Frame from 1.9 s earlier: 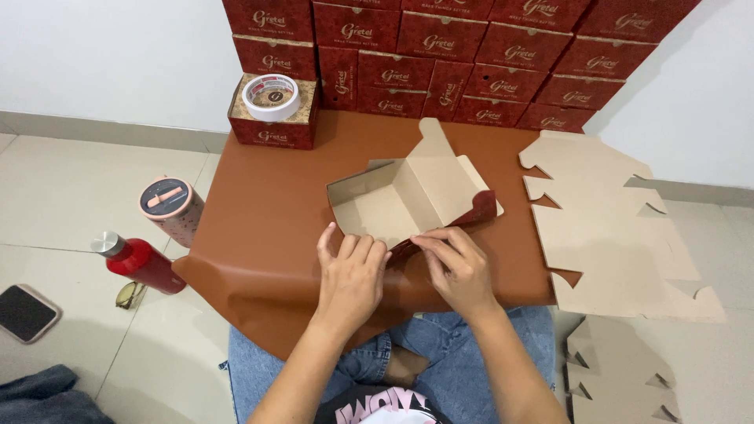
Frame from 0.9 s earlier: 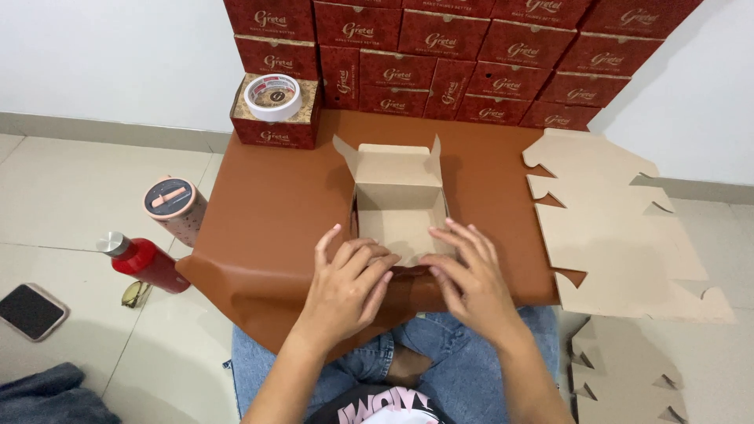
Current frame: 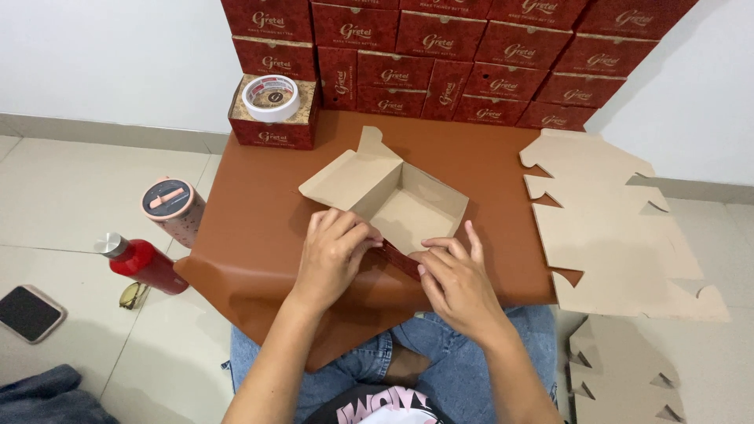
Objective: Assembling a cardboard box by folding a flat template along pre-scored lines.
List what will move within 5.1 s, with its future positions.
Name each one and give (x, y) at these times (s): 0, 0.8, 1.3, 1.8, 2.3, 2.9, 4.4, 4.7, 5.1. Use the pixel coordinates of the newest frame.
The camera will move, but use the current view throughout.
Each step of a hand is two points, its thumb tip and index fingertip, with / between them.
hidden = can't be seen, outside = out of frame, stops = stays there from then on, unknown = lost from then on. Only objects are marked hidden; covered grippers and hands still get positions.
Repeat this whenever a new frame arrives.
red cardboard box with patterned tan lid: (398, 210) (398, 210) (396, 210) (389, 215) (391, 208) (397, 229) (395, 224) (396, 220) (370, 164)
left hand: (380, 240)/(375, 242) (382, 247)/(391, 230) (373, 239)/(370, 230) (296, 158)/(312, 164) (343, 121)/(345, 121) (337, 236)/(358, 183) (362, 256)/(376, 231) (360, 261)/(341, 216) (324, 215)/(305, 169)
right hand: (423, 265)/(410, 260) (424, 265)/(405, 246) (460, 234)/(448, 211) (471, 176)/(463, 165) (442, 131)/(449, 126) (444, 228)/(444, 191) (437, 254)/(423, 236) (433, 262)/(433, 224) (413, 214)/(429, 172)

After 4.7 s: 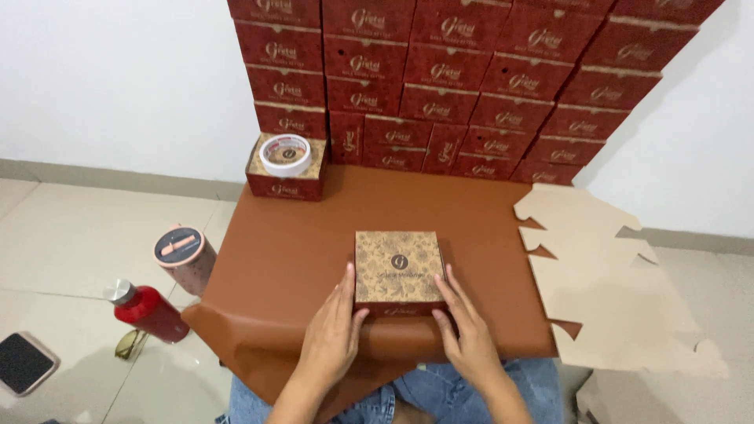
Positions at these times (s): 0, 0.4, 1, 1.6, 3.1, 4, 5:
red cardboard box with patterned tan lid: (399, 271) (376, 219) outside outside hidden hidden hidden
flat die-cut cardboard box template: (607, 280) (607, 280) (607, 280) (607, 280) (607, 280) (628, 287) (622, 306)
left hand: (365, 312)/(348, 268) (332, 267)/(316, 225) outside outside (413, 293)/(404, 259) (413, 293)/(406, 264) (412, 293)/(405, 265)
right hand: (436, 314)/(435, 276) (417, 267)/(431, 228) outside outside (422, 295)/(438, 262) (548, 305)/(551, 308) (558, 292)/(559, 293)

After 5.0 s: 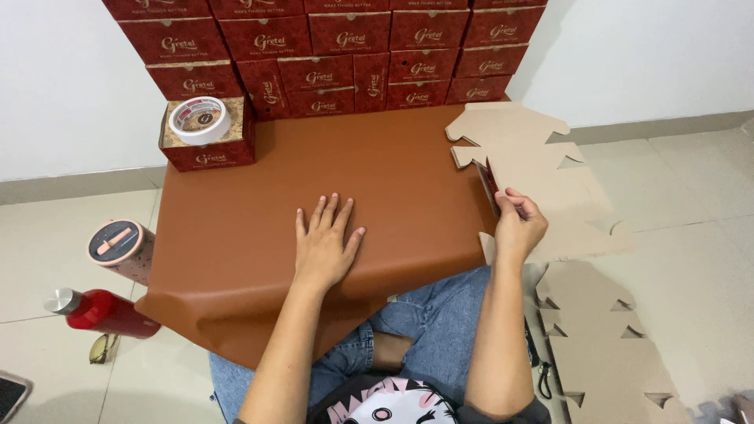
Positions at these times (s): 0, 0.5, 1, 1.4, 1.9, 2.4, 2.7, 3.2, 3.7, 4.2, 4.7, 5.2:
flat die-cut cardboard box template: (540, 186) (537, 180) (361, 194) (353, 215) (331, 199) (329, 199) (333, 199) (339, 215) (347, 211) (341, 214) (340, 213) (351, 211)
left hand: (362, 230)/(351, 204) (361, 231)/(348, 203) (313, 256)/(329, 238) (276, 247)/(303, 232) (313, 262)/(308, 276) (308, 260)/(292, 261) (296, 260)/(286, 234) (295, 300)/(310, 280) (284, 227)/(273, 234) (284, 230)/(287, 211) (273, 236)/(285, 212) (301, 225)/(279, 195)
right hand: (500, 198)/(501, 198) (517, 180)/(518, 184) (324, 309)/(334, 253) (412, 273)/(391, 253) (397, 239)/(390, 225) (329, 282)/(345, 235) (310, 292)/(316, 247) (409, 290)/(402, 237) (409, 209)/(426, 172) (356, 227)/(369, 193) (354, 228)/(351, 197) (397, 189)/(396, 165)

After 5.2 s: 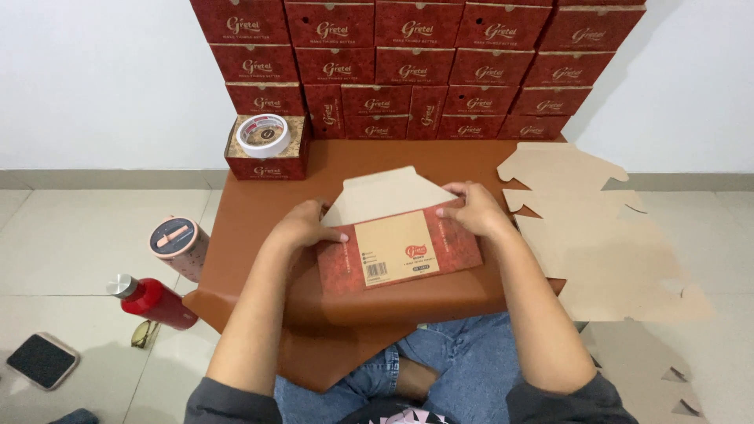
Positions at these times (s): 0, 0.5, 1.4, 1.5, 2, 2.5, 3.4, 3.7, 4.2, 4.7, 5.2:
flat die-cut cardboard box template: (394, 236) (396, 261) (388, 242) (387, 240) (388, 241) (393, 239) (394, 241) (396, 239) (393, 239) stops
left hand: (345, 244)/(327, 212) (317, 285)/(334, 272) (342, 242)/(340, 225) (336, 237)/(338, 226) (349, 238)/(337, 226) (357, 234)/(368, 190) (360, 232)/(361, 206) (357, 233)/(373, 209) (383, 245)/(374, 205) (384, 247)/(375, 207) (382, 245)/(366, 204)
right hand: (442, 220)/(443, 196) (480, 269)/(453, 260) (400, 245)/(416, 219) (360, 259)/(383, 229) (419, 241)/(417, 220) (426, 228)/(417, 190) (448, 228)/(435, 201) (446, 230)/(458, 215) (431, 223)/(440, 186) (403, 223)/(410, 199) (405, 267)/(414, 233)

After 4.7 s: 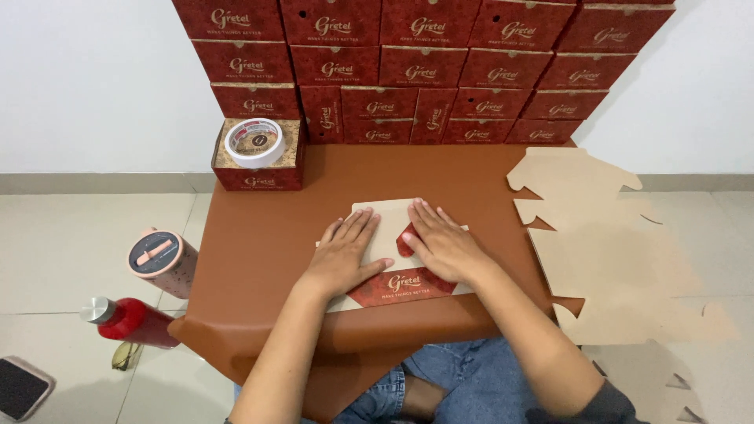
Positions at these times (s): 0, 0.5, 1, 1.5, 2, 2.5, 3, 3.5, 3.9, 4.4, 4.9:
flat die-cut cardboard box template: (392, 254) (393, 254) (396, 253) (395, 254) (388, 256) (368, 262) (368, 264) (369, 266) (367, 262) (374, 266) (424, 266)
left hand: (386, 263)/(375, 220) (384, 262)/(366, 217) (370, 257)/(348, 205) (396, 269)/(368, 234) (360, 231)/(341, 203) (287, 247)/(287, 247) (236, 284)/(225, 268) (265, 237)/(285, 224) (245, 252)/(217, 240) (268, 262)/(252, 238) (407, 308)/(391, 252)
right hand: (407, 238)/(413, 211) (412, 288)/(419, 249) (410, 291)/(420, 249) (410, 294)/(421, 251) (420, 288)/(414, 244) (390, 312)/(381, 286) (480, 298)/(468, 278) (296, 321)/(296, 266) (288, 345)/(286, 343) (301, 359)/(297, 353) (445, 266)/(440, 239)

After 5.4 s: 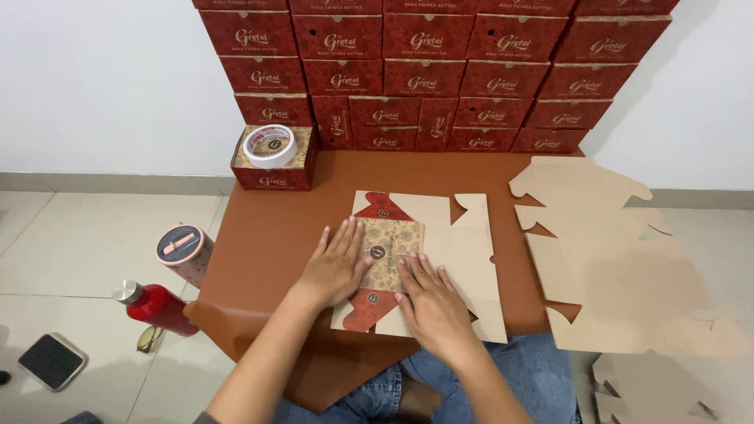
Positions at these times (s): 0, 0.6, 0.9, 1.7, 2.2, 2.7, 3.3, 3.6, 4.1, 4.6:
flat die-cut cardboard box template: (415, 261) (416, 262) (410, 264) (383, 260) (380, 258) (382, 258) (382, 253) (382, 255) (380, 254) (387, 249)
left hand: (369, 256)/(357, 223) (384, 308)/(351, 261) (368, 306)/(343, 246) (331, 294)/(324, 255) (336, 284)/(341, 272) (344, 280)/(340, 268) (345, 281)/(339, 270) (347, 284)/(341, 271) (383, 298)/(375, 263) (402, 291)/(406, 265)
right hand: (397, 294)/(404, 263) (389, 291)/(402, 258) (367, 286)/(373, 240) (361, 284)/(362, 273) (375, 302)/(355, 299) (421, 337)/(399, 296) (432, 303)/(425, 281) (380, 320)/(391, 285) (485, 347)/(468, 303) (485, 296)/(482, 283)

